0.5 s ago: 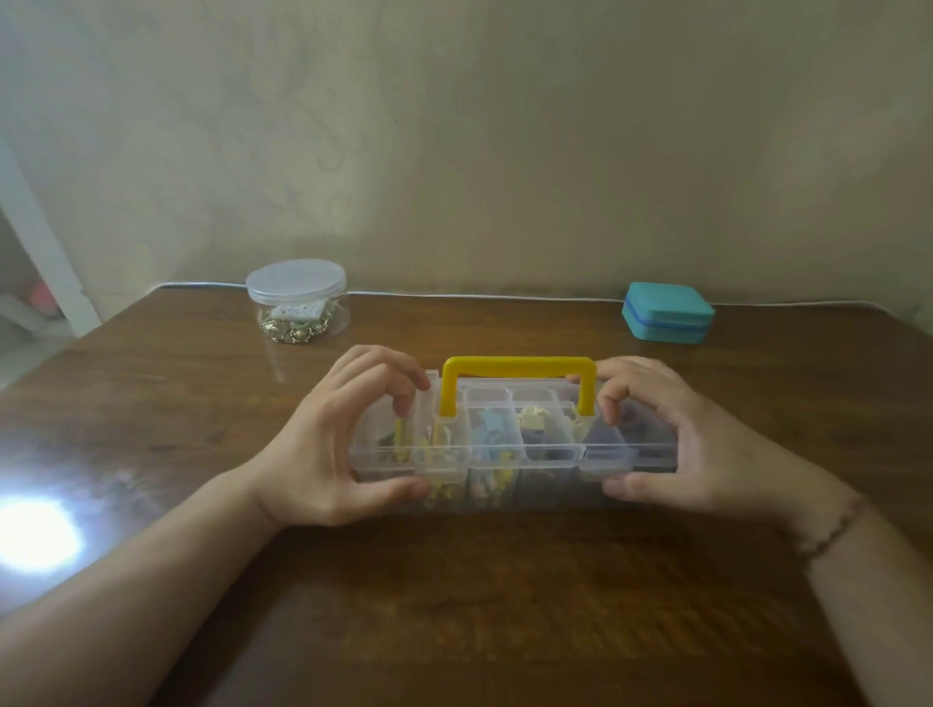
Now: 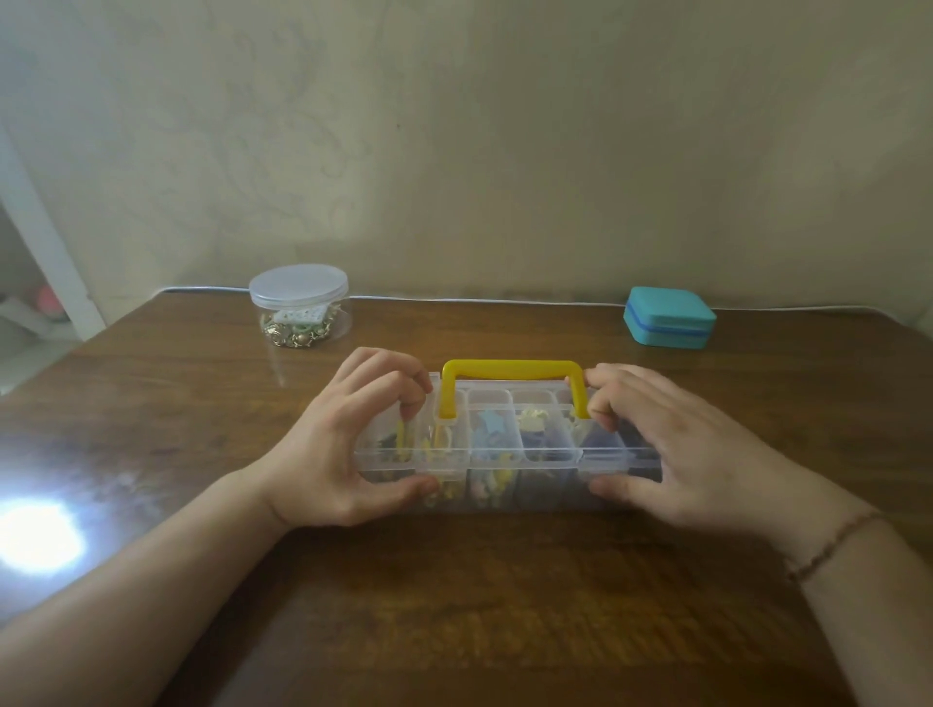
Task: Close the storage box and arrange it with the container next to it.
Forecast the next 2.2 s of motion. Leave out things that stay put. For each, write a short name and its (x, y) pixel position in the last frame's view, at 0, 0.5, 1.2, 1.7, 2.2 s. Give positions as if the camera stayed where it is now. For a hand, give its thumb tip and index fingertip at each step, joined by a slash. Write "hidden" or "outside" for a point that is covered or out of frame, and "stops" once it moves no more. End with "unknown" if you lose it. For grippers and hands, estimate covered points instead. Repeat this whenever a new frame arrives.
clear plastic storage box with yellow handle: (513, 443) (520, 431) (514, 316) (490, 282) (499, 276)
round clear lidded jar of gold beads: (302, 306) (302, 306) (302, 306) (302, 306) (346, 233)
left hand: (438, 474)/(410, 422) (450, 454)/(426, 410) (465, 313)/(460, 294) (431, 295)/(426, 259) (385, 240)/(342, 208)
right hand: (582, 488)/(593, 440) (588, 468)/(573, 418) (567, 316)/(574, 300) (553, 288)/(556, 273) (634, 311)/(664, 279)

